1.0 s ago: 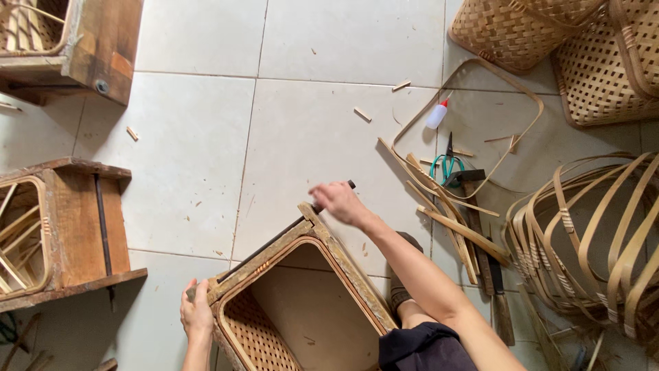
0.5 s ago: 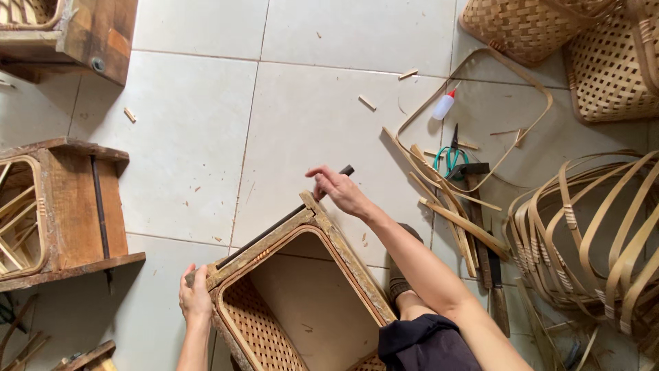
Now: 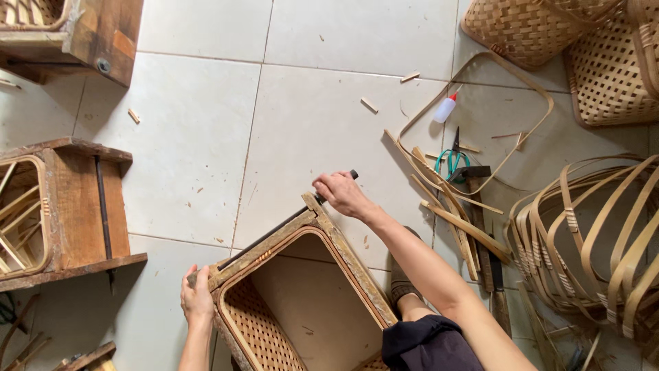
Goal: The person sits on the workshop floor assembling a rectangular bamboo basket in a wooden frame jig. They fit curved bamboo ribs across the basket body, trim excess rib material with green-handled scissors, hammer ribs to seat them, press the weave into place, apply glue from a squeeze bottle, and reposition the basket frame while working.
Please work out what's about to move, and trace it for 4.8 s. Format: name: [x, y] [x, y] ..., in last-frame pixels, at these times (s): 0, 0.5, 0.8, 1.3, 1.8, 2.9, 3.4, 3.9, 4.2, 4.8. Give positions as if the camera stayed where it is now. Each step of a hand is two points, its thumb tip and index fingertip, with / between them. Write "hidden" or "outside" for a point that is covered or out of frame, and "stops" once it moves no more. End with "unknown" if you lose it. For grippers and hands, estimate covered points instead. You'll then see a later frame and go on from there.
wooden frame jig with woven bamboo basket: [304, 301] [305, 303] [310, 302] [316, 303] [320, 301] [310, 280] [257, 204] [248, 207] [240, 213] [245, 211]
dark metal socket wrench: [336, 187] [338, 185] [333, 166] [267, 217] [257, 223] [369, 255] [348, 165] [376, 233] [382, 233] [388, 233]
left hand: [205, 268]/[194, 265] [206, 268]/[195, 266] [208, 265]/[199, 261] [213, 258]/[211, 253] [215, 254]/[213, 250] [283, 335]/[253, 311] [241, 280]/[223, 256] [269, 330]/[270, 330] [262, 341]/[264, 342] [263, 339]/[266, 332]
right hand: [316, 183]/[314, 184] [320, 189]/[314, 184] [335, 165]/[315, 159] [271, 218]/[247, 219] [264, 220]/[245, 220] [365, 273]/[360, 217] [344, 175]/[346, 166] [381, 242]/[377, 234] [378, 246]/[375, 246] [372, 246]/[364, 239]

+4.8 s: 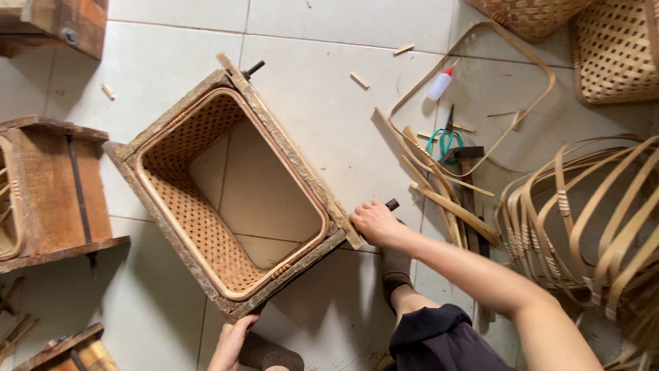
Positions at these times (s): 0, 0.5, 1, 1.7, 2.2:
wooden frame jig with woven bamboo basket: [233, 191] [249, 186] [266, 188] [261, 189] [243, 159]
dark metal socket wrench: [379, 213] [388, 224] [377, 260] [377, 264] [385, 212]
left hand: [254, 317]/[257, 310] [253, 311]/[253, 309] [239, 310]/[231, 306] [240, 312]/[229, 312] [234, 285]/[229, 291]
right hand: [362, 226]/[355, 219] [371, 241]/[359, 224] [377, 270]/[372, 256] [373, 275]/[369, 257] [365, 215]/[355, 201]

